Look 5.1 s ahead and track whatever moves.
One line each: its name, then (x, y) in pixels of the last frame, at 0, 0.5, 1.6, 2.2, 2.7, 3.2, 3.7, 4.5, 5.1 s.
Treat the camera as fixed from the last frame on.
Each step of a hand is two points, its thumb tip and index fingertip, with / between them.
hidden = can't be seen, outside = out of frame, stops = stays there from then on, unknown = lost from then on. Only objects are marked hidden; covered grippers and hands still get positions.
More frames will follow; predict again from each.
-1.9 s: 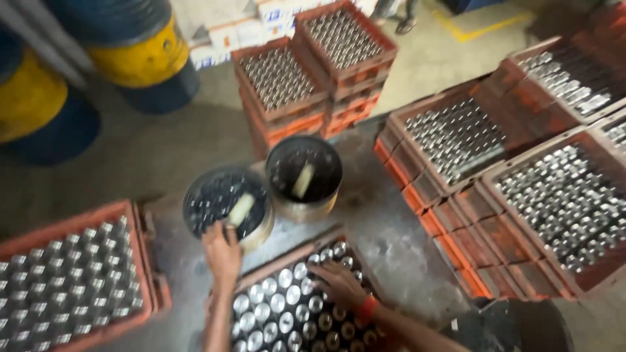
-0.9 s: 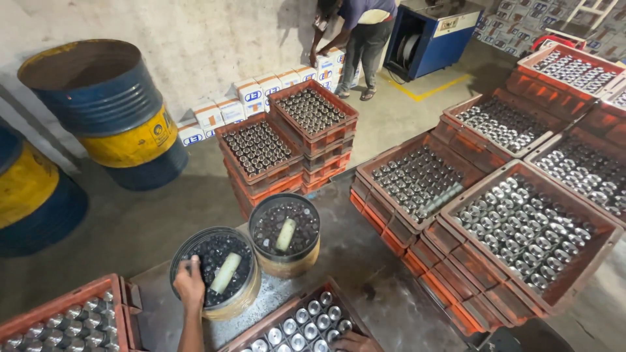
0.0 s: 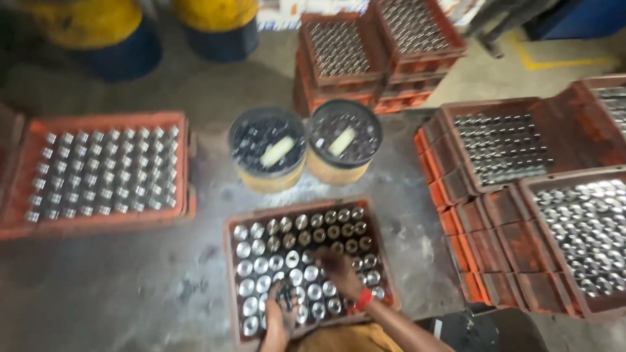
handful of small black caps: (286, 297) (281, 301) (284, 291) (292, 285) (286, 283) (283, 282) (287, 281) (282, 286) (279, 287)
left hand: (277, 280)/(289, 278) (270, 281)/(278, 282) (279, 272)/(285, 272) (287, 267)/(290, 264) (279, 265)/(282, 256) (273, 271)/(282, 266) (277, 266)/(285, 261) (273, 266)/(280, 261) (268, 269)/(278, 268)
right hand: (316, 262)/(310, 254) (308, 220)/(300, 216) (308, 240)/(306, 232) (300, 251)/(298, 245) (299, 244)/(294, 231) (296, 222)/(294, 216) (299, 223)/(291, 220) (282, 225)/(275, 220) (282, 243)/(281, 236)

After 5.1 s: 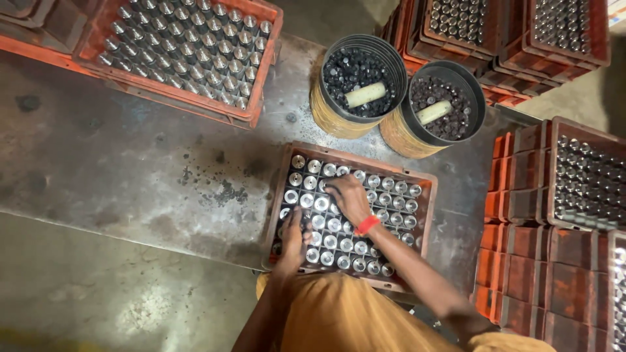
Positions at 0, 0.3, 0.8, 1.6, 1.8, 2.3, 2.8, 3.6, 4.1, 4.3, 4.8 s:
handful of small black caps: (303, 228) (303, 225) (303, 226) (304, 229) (304, 231) (304, 230) (310, 239) (294, 228) hidden hidden hidden
left hand: (299, 207)/(308, 210) (300, 205)/(307, 204) (300, 210)/(308, 209) (299, 212)/(303, 208) (300, 214)/(302, 211) (301, 208)/(303, 208) (307, 220)/(307, 217) (294, 214)/(294, 209) (277, 222)/(275, 217) (265, 226)/(263, 221) (284, 202)/(263, 198)
right hand: (325, 190)/(325, 183) (327, 190)/(321, 184) (316, 189)/(316, 181) (319, 173)/(318, 166) (318, 171)/(310, 164) (306, 198)/(303, 193) (297, 165)/(293, 161) (301, 195)/(303, 193) (294, 180)/(293, 174) (292, 184)/(292, 179) (332, 166)/(332, 157)

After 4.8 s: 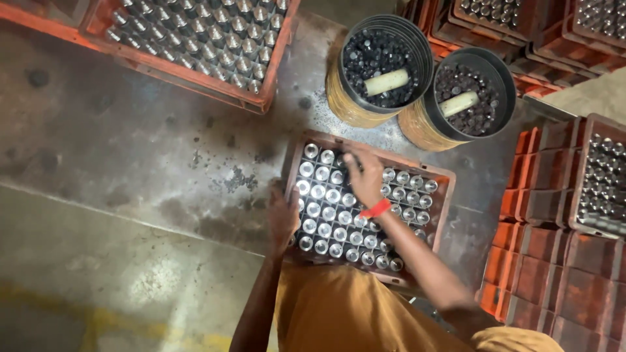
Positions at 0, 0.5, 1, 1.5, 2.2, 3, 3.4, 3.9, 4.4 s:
red crate of upright metal cylinders: (364, 207) (362, 211) (349, 211) (358, 211) stops
cream plastic cylindrical tapping tool: (386, 82) (388, 88) (430, 169) (419, 259) (441, 266) (427, 277) (435, 254) (450, 237) (451, 213)
left hand: (294, 189)/(273, 183) (305, 183)/(285, 188) (297, 193)/(286, 192) (284, 175)/(270, 179) (277, 167)/(267, 170) (278, 170)/(267, 176) (282, 171)/(269, 174) (285, 173)/(273, 175) (287, 174)/(273, 178)
right hand: (347, 155)/(347, 146) (388, 100)/(379, 78) (438, 171)/(454, 155) (427, 257)/(435, 238) (435, 267)/(454, 245) (409, 277)/(418, 265) (427, 258)/(442, 249) (436, 236)/(448, 228) (443, 216)/(461, 207)

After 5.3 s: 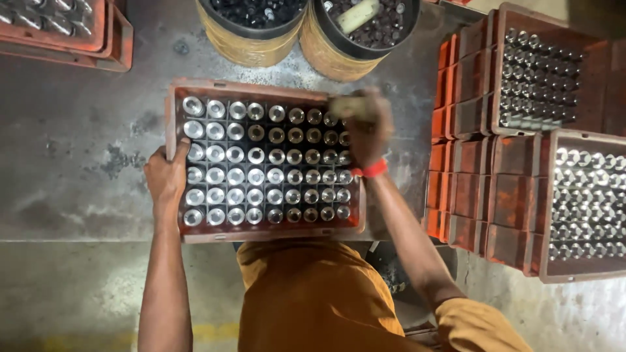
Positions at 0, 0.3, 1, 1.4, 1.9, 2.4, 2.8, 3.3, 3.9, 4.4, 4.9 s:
red crate of upright metal cylinders: (267, 161) (269, 161) (270, 158) (269, 158) (268, 157) (268, 156) (268, 155) (269, 156) (272, 152) stops
cream plastic cylindrical tapping tool: (354, 108) (339, 103) (354, 139) (349, 156) (354, 175) (350, 197) (326, 216) (327, 198) (308, 196) (291, 216) (318, 168)
left hand: (185, 141)/(179, 152) (188, 141)/(178, 149) (190, 140)/(182, 149) (188, 139)/(179, 150) (187, 138)/(176, 149) (185, 138)/(176, 149) (187, 138)/(175, 148) (187, 137)/(176, 148) (193, 134)/(181, 148) stops
right hand: (360, 104)/(367, 91) (338, 105)/(351, 88) (351, 140)/(373, 120) (354, 162)/(346, 152) (350, 179)/(366, 162) (347, 204)/(369, 190) (312, 229)/(322, 226) (321, 207)/(331, 192) (301, 211)/(307, 198) (284, 227)/(285, 215) (317, 173)/(337, 151)

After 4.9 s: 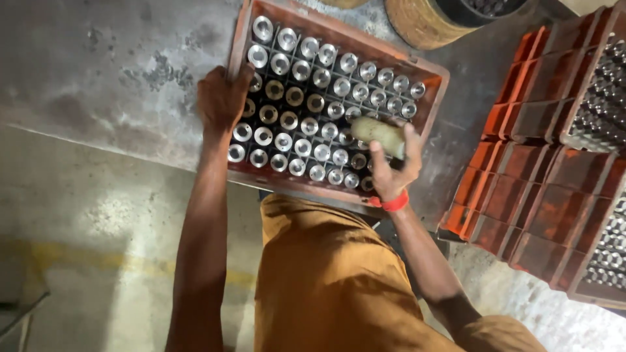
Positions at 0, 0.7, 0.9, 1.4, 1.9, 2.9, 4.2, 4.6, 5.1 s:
red crate of upright metal cylinders: (327, 106) (327, 105) (328, 105) (327, 103) (323, 107) (333, 127) (323, 105) stops
cream plastic cylindrical tapping tool: (379, 135) (378, 109) (358, 87) (372, 63) (391, 61) (346, 92) (329, 144) (320, 157) (318, 176)
left hand: (252, 68)/(234, 86) (251, 68)/(235, 85) (252, 70)/(236, 86) (250, 70)/(234, 87) (243, 78)/(238, 92) (264, 93)/(245, 99) (248, 67)/(224, 54) (260, 73)/(229, 49) (248, 72)/(228, 55)
right hand: (375, 139)/(405, 121) (371, 114)/(395, 90) (351, 95)/(369, 67) (363, 71)/(373, 60) (386, 66)/(428, 43) (344, 96)/(372, 75) (324, 146)/(351, 128) (313, 164)/(325, 145) (309, 180)/(325, 166)

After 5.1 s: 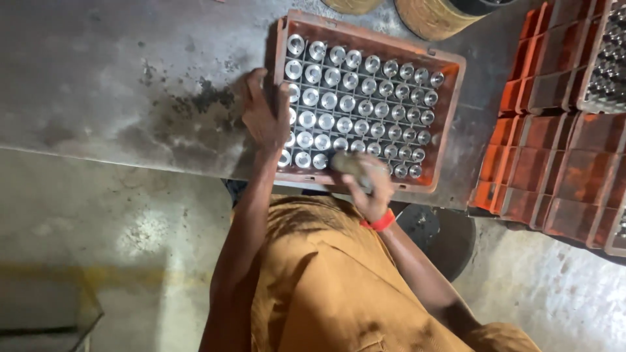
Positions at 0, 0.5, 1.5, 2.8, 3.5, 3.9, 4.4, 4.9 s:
cream plastic cylindrical tapping tool: (354, 169) (336, 154) (309, 140) (334, 86) (331, 73) (317, 39) (354, 40) (353, 50)
left hand: (285, 85)/(263, 72) (273, 133)/(253, 119) (258, 133)/(247, 124) (251, 139)/(248, 133) (251, 140)/(250, 133) (251, 141)/(250, 135) (253, 145)/(253, 138) (254, 146)/(252, 139)
right hand: (346, 174)/(360, 159) (327, 161)/(342, 144) (301, 148)/(309, 130) (325, 93)/(342, 68) (326, 78)/(340, 45) (308, 46)/(319, 11) (351, 42)/(381, 12) (345, 55)/(372, 26)

